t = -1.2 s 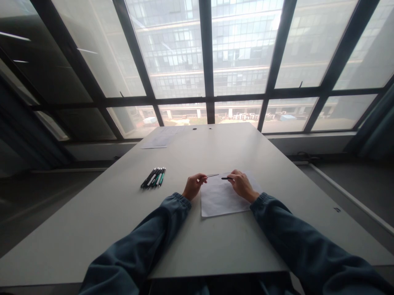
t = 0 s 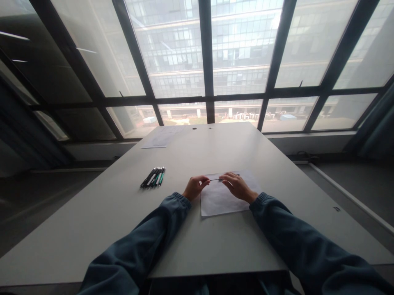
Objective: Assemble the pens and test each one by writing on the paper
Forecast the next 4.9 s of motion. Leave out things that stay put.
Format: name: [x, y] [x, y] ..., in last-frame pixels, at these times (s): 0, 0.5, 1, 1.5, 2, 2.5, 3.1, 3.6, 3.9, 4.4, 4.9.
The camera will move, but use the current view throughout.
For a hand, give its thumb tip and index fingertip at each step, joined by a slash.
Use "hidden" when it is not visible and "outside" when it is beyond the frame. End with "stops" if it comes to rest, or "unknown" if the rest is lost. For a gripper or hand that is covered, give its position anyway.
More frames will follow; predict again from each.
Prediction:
thin pen refill: [214, 180] [215, 183] [215, 181] [219, 174] [222, 176] [221, 179] [219, 180] stops
right hand: [223, 181]/[218, 179] [221, 184]/[219, 185] [222, 181]/[222, 184] [230, 174]/[229, 177] [228, 177]/[227, 179] [228, 178]/[226, 180] [226, 180]/[225, 183] stops

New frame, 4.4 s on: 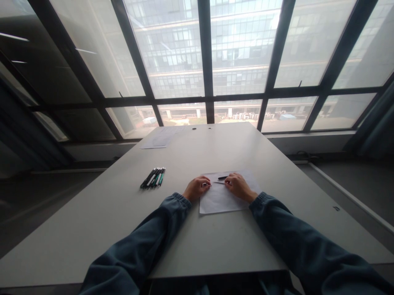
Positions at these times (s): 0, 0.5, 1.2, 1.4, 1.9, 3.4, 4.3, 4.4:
left hand: [210, 186]/[211, 186] [211, 187]/[211, 186] [210, 186]/[210, 186] [209, 183]/[210, 184] [208, 181]/[209, 182] [211, 183]/[212, 182] [207, 178]/[207, 172] [208, 181]/[207, 176]

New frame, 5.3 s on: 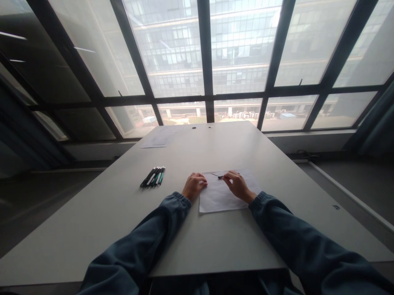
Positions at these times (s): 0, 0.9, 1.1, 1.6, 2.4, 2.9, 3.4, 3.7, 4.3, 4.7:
thin pen refill: [217, 176] [216, 178] [216, 179] [216, 181] [216, 183] [216, 183] [216, 184] [216, 184] [215, 185] [214, 181]
right hand: [224, 178]/[223, 181] [223, 179]/[222, 182] [222, 179]/[221, 183] [222, 181]/[221, 184] [221, 182]/[220, 186] [221, 182]/[220, 185] [220, 183]/[220, 187] [220, 183]/[219, 187] [219, 184]/[220, 188] [223, 178]/[219, 178]

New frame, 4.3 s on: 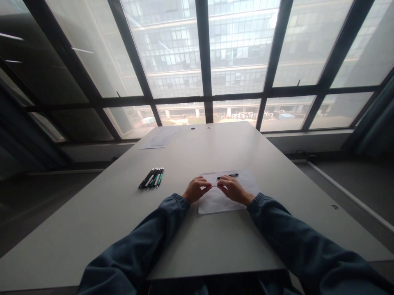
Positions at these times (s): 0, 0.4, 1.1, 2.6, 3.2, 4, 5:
black pen barrel: [228, 176] [228, 176] [226, 178] [221, 181] stops
thin pen refill: [214, 186] [213, 182] [210, 178] [211, 182] hidden hidden hidden
left hand: [213, 187]/[213, 188] [210, 183]/[211, 185] [206, 179]/[208, 181] [209, 182]/[209, 185] stops
right hand: [218, 185]/[219, 189] [222, 179]/[218, 178] [226, 180]/[224, 177] [222, 182]/[220, 181] [220, 184]/[222, 184] stops

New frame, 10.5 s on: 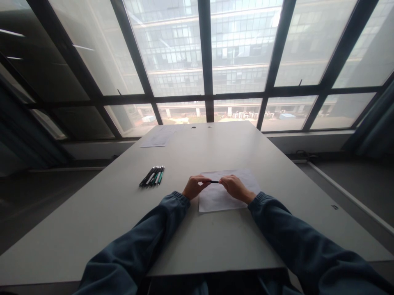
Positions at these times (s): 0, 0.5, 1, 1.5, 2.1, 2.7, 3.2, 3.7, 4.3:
black pen barrel: [218, 182] [216, 174] [216, 174] [217, 177] stops
left hand: [212, 183]/[212, 181] [207, 177]/[208, 176] [207, 177]/[208, 176] [208, 178]/[208, 177] [209, 180]/[209, 177] [209, 180]/[209, 179] [211, 182]/[210, 177] [203, 174]/[201, 186] [207, 176]/[204, 189]
right hand: [220, 182]/[221, 186] [227, 172]/[228, 176] [227, 172]/[228, 175] [223, 178]/[222, 178] [222, 178]/[221, 181] stops

